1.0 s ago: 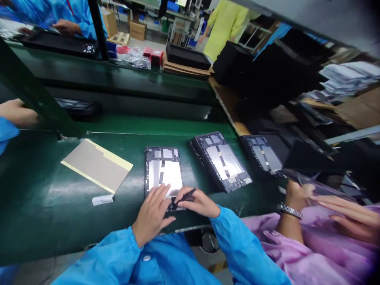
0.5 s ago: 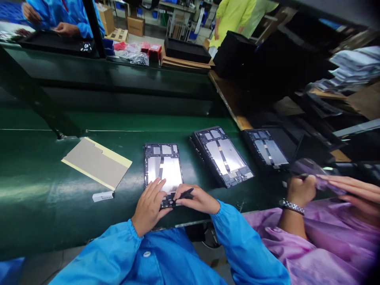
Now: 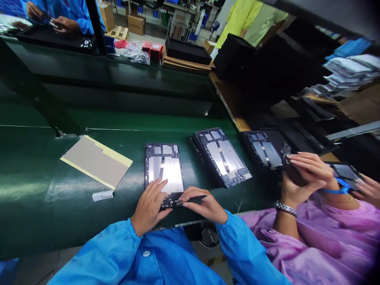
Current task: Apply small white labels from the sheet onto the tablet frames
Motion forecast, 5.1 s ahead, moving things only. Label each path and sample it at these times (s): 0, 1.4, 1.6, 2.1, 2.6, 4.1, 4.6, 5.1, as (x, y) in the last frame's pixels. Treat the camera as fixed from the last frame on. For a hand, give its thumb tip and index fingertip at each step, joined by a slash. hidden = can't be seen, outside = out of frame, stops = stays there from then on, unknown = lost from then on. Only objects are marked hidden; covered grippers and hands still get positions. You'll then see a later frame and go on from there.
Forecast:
black tweezers: (194, 199) (134, 193) (133, 195) (127, 207) (161, 196) (196, 212) (196, 211) (199, 211)
small white label strip: (103, 196) (102, 207) (107, 209) (117, 212) (118, 209) (104, 201) stops
left hand: (193, 199)/(192, 192) (133, 195)/(128, 182) (133, 192)/(135, 187) (140, 194)/(141, 196) (135, 196)/(138, 187) (192, 192)/(192, 190) (193, 193)/(195, 193) (192, 195)/(197, 194)
right hand: (207, 197)/(205, 195) (146, 186)/(146, 184) (145, 185)/(144, 183) (141, 195)/(136, 195) (169, 186)/(167, 185) (209, 201)/(208, 201) (208, 200)/(208, 200) (212, 200)/(211, 200)

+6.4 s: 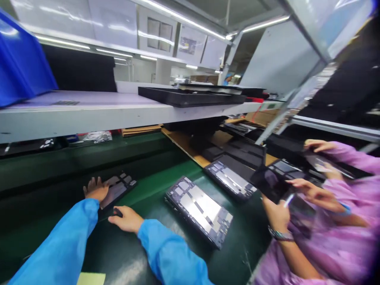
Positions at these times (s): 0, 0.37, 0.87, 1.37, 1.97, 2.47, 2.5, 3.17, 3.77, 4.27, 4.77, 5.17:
black tweezers: (117, 212) (152, 235) (200, 266) outside outside outside outside outside outside outside stops
black and silver tablet frame: (114, 190) (65, 234) stops
black and silver tablet frame: (200, 209) (197, 209) outside (150, 260) stops
left hand: (135, 173)/(129, 170) (208, 206)/(213, 197) (180, 265)/(167, 242) outside outside outside outside outside outside outside outside outside
right hand: (138, 204)/(141, 208) (230, 184)/(237, 192) (210, 239)/(215, 251) (210, 264)/(209, 282) outside outside outside outside outside outside stops

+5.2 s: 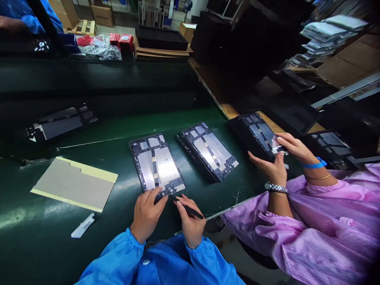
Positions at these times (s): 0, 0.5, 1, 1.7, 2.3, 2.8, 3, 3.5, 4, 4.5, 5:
black tweezers: (189, 210) (188, 210) (195, 207) (92, 178) (149, 172) (174, 188) (168, 188) (168, 189) (171, 186) (84, 181) (90, 180)
left hand: (186, 194)/(191, 191) (186, 196)/(192, 191) (186, 198)/(191, 191) (123, 184)/(112, 172) (124, 190)/(122, 182) (174, 190)/(172, 183) (173, 190)/(170, 182) (174, 190)/(170, 182) (178, 196)/(181, 192) (108, 186)/(110, 178) (110, 185)/(108, 177)
right hand: (202, 196)/(202, 196) (201, 198)/(200, 198) (178, 190)/(181, 179) (111, 162)/(122, 154) (164, 164)/(170, 157) (190, 184)/(192, 179) (185, 184)/(186, 179) (184, 185)/(185, 182) (187, 183)/(189, 178) (107, 164)/(120, 157) (106, 164)/(117, 157)

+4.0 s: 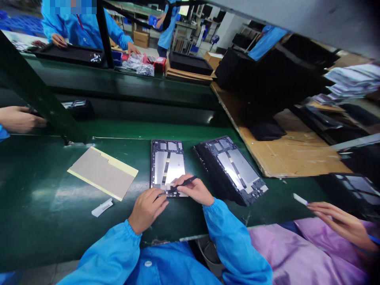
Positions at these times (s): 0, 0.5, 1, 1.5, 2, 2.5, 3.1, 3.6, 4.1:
black tweezers: (185, 183) (116, 160) (116, 162) (112, 161) (198, 184) (190, 184) (188, 185) (186, 187) (197, 185)
left hand: (189, 194)/(191, 191) (131, 170)/(134, 164) (129, 171)/(128, 163) (129, 171)/(128, 163) (152, 182)/(154, 180) (196, 189)/(195, 185) stops
right hand: (201, 182)/(202, 180) (137, 150)/(146, 148) (133, 151)/(141, 148) (129, 151)/(138, 148) (213, 183)/(214, 180) (207, 185)/(205, 183) (206, 186)/(203, 185) (205, 188)/(202, 189) (212, 184)/(209, 183)

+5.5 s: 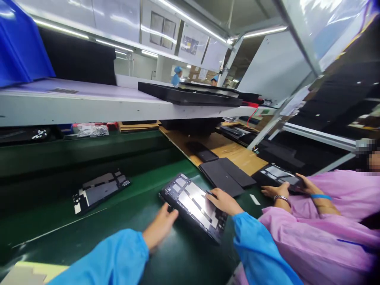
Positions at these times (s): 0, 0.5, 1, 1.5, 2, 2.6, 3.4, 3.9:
black tweezers: hidden (208, 257) outside outside outside outside outside outside
black and silver tablet frame: (196, 204) (177, 265) outside stops
left hand: (197, 200)/(192, 194) (188, 241)/(170, 226) outside outside/(79, 271) outside/(80, 270) outside outside outside
right hand: (230, 187)/(231, 190) (218, 231)/(217, 230) (188, 268)/(185, 268) (81, 249)/(96, 242) (79, 254)/(90, 248) outside outside outside

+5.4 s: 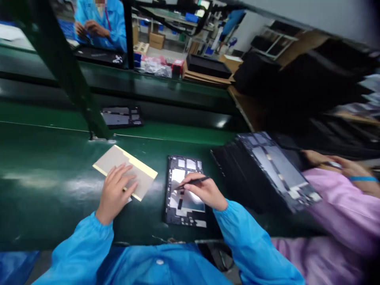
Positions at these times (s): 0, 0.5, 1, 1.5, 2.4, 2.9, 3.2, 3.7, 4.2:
black tweezers: (194, 182) (211, 212) (209, 213) (212, 216) (211, 217) (209, 218) (207, 218) (203, 218) (217, 213)
left hand: (163, 178)/(163, 174) (214, 218)/(214, 209) (213, 218)/(214, 209) (214, 218)/(214, 210) (214, 218)/(214, 210) (214, 218)/(214, 210) (213, 218)/(214, 210) (215, 222)/(215, 220) (216, 225)/(216, 221)
right hand: (207, 179)/(205, 177) (227, 215)/(224, 213) (225, 217)/(222, 215) (227, 219)/(224, 218) (227, 219)/(224, 219) (225, 220)/(223, 220) (225, 221)/(222, 222) (222, 221)/(219, 222) (231, 216)/(228, 214)

